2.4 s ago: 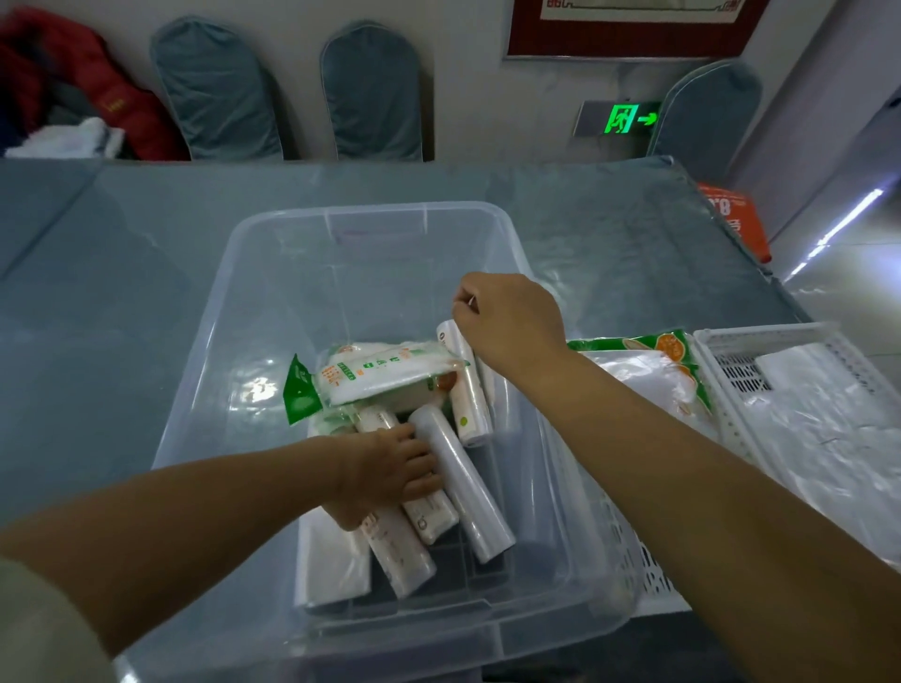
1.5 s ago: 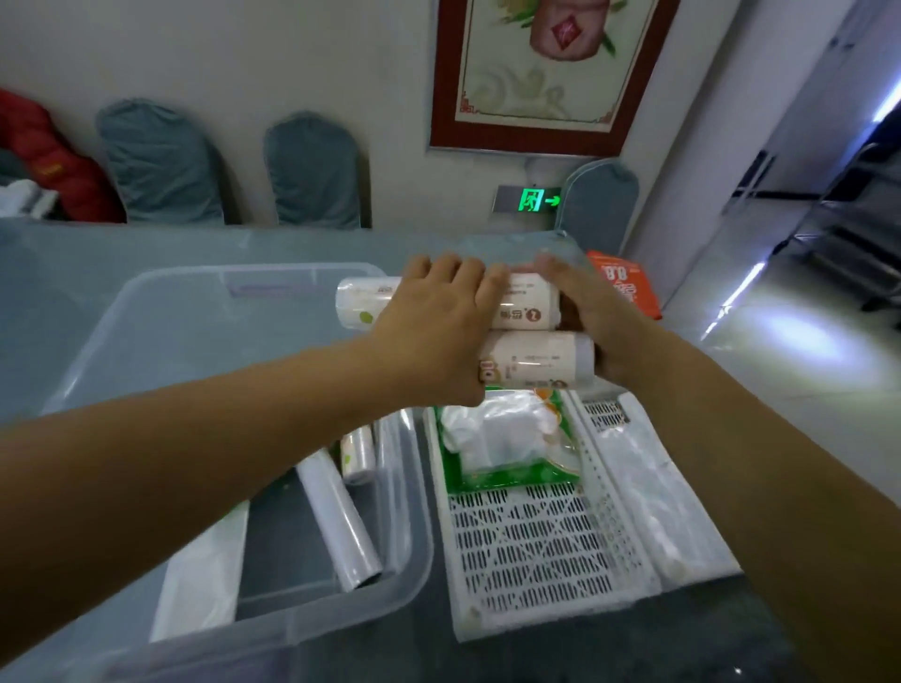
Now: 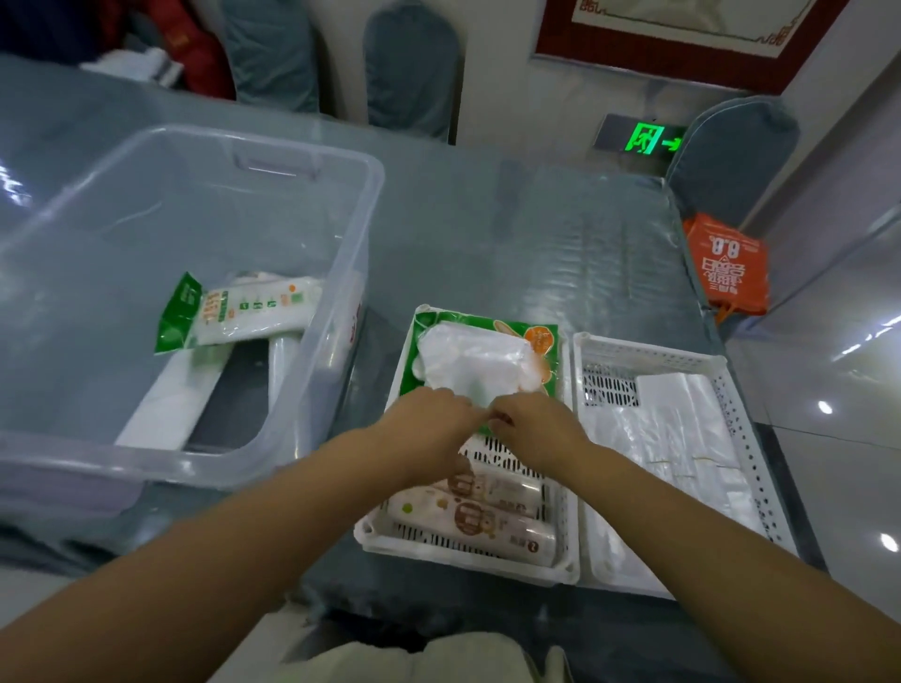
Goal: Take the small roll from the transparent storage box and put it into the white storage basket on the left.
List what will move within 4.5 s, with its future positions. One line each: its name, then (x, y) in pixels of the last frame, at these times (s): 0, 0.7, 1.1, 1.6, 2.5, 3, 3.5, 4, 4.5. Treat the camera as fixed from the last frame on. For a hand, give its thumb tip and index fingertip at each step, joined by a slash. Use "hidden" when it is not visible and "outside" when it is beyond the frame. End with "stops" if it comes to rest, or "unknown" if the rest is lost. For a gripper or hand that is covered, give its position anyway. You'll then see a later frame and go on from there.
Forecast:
plain white plastic roll: (283, 373) (283, 373) (273, 408) (232, 243) (471, 425) (458, 443) (476, 449) stops
left hand: (471, 458)/(493, 413) (249, 361)/(280, 364) (253, 381)/(291, 371) (182, 260)/(209, 210) (429, 453)/(426, 415) (421, 498)/(410, 431) (482, 482)/(467, 418) (455, 463)/(441, 403) (465, 387)/(477, 354)
right hand: (491, 418)/(494, 429) (294, 237)/(292, 248) (302, 251)/(299, 257) (286, 220)/(285, 223) (503, 448)/(505, 402) (518, 464)/(493, 419) (547, 461)/(530, 446) (558, 467)/(542, 455) (528, 380)/(516, 364)

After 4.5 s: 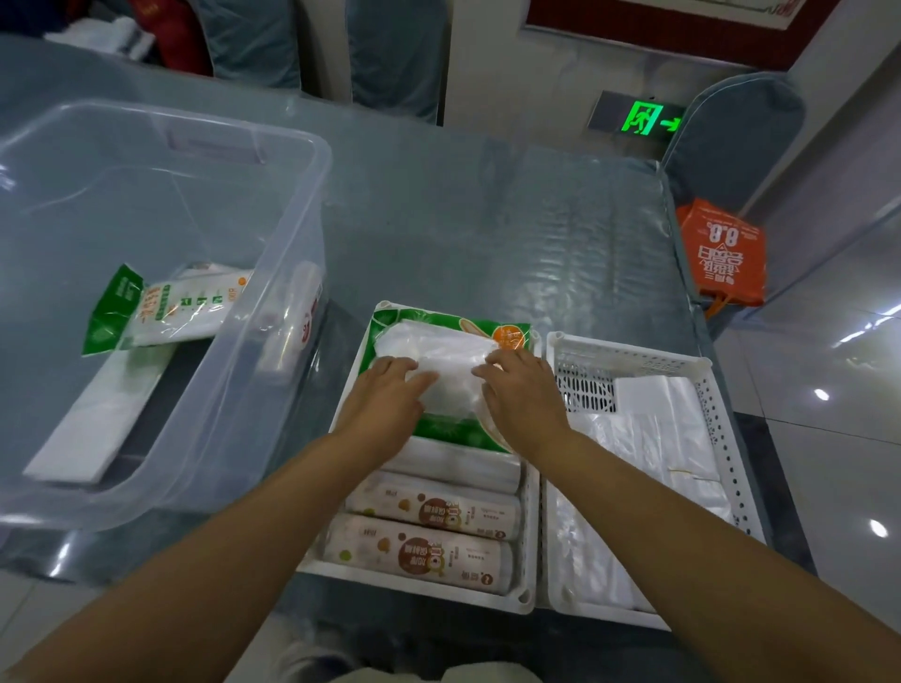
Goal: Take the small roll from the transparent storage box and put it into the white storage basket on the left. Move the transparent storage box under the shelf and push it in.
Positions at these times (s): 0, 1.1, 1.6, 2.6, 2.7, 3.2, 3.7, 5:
transparent storage box: (141, 317) (141, 317) (141, 317) (161, 325) (158, 318) (349, 384) hidden outside
left hand: (419, 396)/(435, 358) (410, 385)/(423, 361) (227, 273)/(259, 256) outside outside outside unknown
right hand: (490, 388)/(478, 370) (470, 347)/(458, 325) (389, 275)/(376, 273) (223, 293)/(269, 288) (232, 298)/(271, 298) (649, 673)/(703, 646) unknown

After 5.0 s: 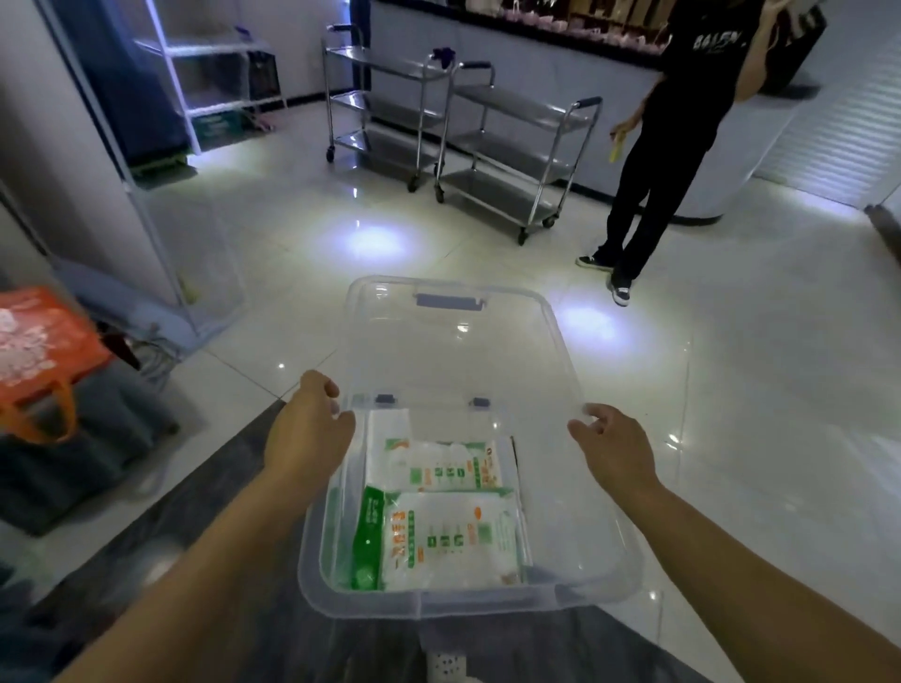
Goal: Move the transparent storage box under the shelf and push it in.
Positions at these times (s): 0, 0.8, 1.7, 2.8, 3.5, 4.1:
transparent storage box: (462, 451) (349, 224) (310, 126) (263, 62) (236, 42) (225, 43)
left hand: (349, 407)/(332, 396) (281, 189)/(261, 182) (265, 107)/(261, 103) (229, 45)/(225, 44) (207, 31)/(202, 31) (200, 37)/(198, 35)
right hand: (571, 420)/(581, 406) (402, 182)/(409, 181) (341, 99)/(344, 101) (285, 47)/(289, 50) (256, 30)/(260, 34) (243, 35)/(245, 36)

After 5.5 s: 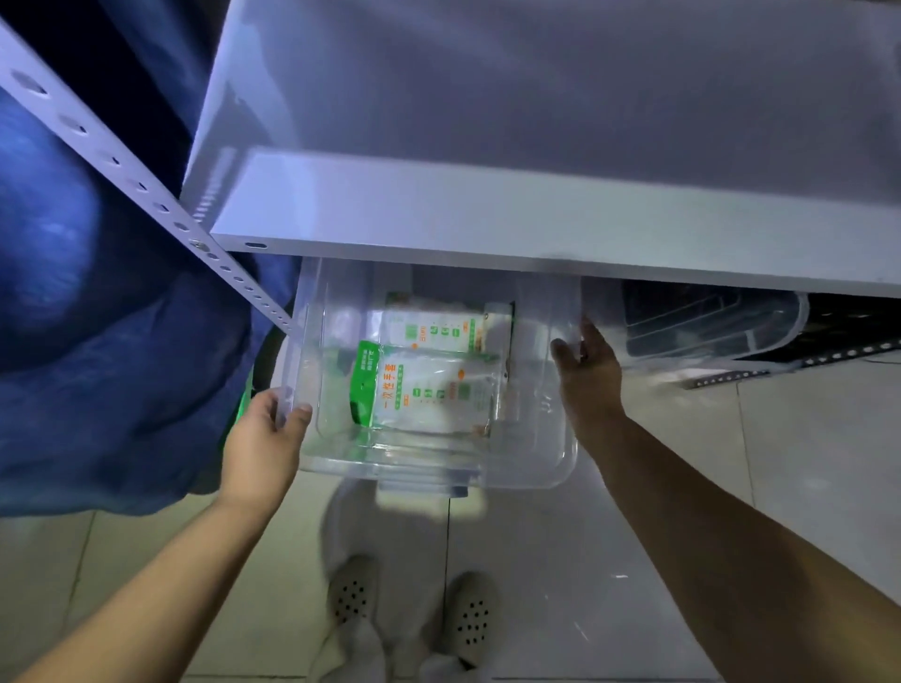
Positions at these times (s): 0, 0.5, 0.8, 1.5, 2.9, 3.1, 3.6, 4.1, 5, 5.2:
transparent storage box: (434, 359) (432, 331) (421, 290) (422, 302) stops
transparent box lid: (704, 321) (704, 321) (704, 321) (704, 321) (622, 347) (619, 354) (601, 462) (535, 612) (444, 381) (442, 336)
left hand: (304, 402)/(299, 408) (302, 394)/(296, 409) (315, 328)/(305, 321) (405, 362)/(410, 366) (623, 455)/(600, 453) (608, 473)/(584, 472) (539, 664)/(517, 663) outside (231, 569)/(247, 564) (272, 454)/(280, 438)
right hand: (555, 342)/(573, 318) (557, 400)/(556, 419) (539, 331)/(543, 327) (696, 372)/(718, 375) (606, 509)/(591, 512) (574, 509)/(560, 514) (564, 608)/(557, 606) outside (603, 522)/(608, 512) (580, 423)/(581, 418)

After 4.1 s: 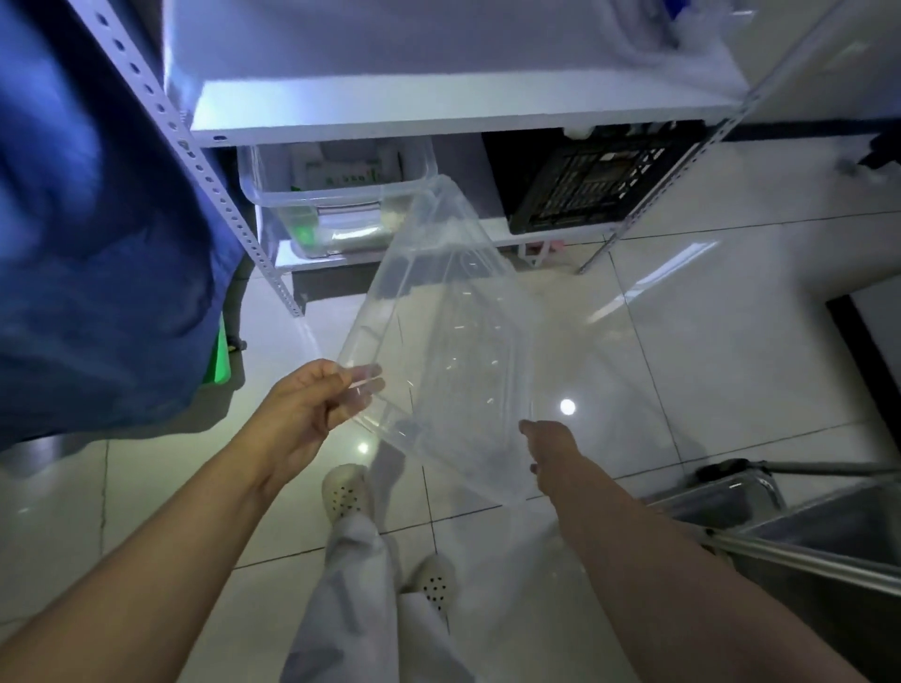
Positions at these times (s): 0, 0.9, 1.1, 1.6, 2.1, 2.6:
transparent box lid: (443, 338) (355, 224) (348, 200) (338, 174) stops
left hand: (353, 372)/(347, 384) (247, 299)/(256, 297) (256, 249)/(258, 247) (247, 181)/(242, 171) (252, 181)/(253, 184) (249, 186)/(256, 194)
right hand: (520, 426)/(523, 435) (462, 258)/(470, 264) (444, 218)/(447, 220) (421, 168)/(423, 149) (413, 174)/(412, 167) (406, 195)/(408, 187)

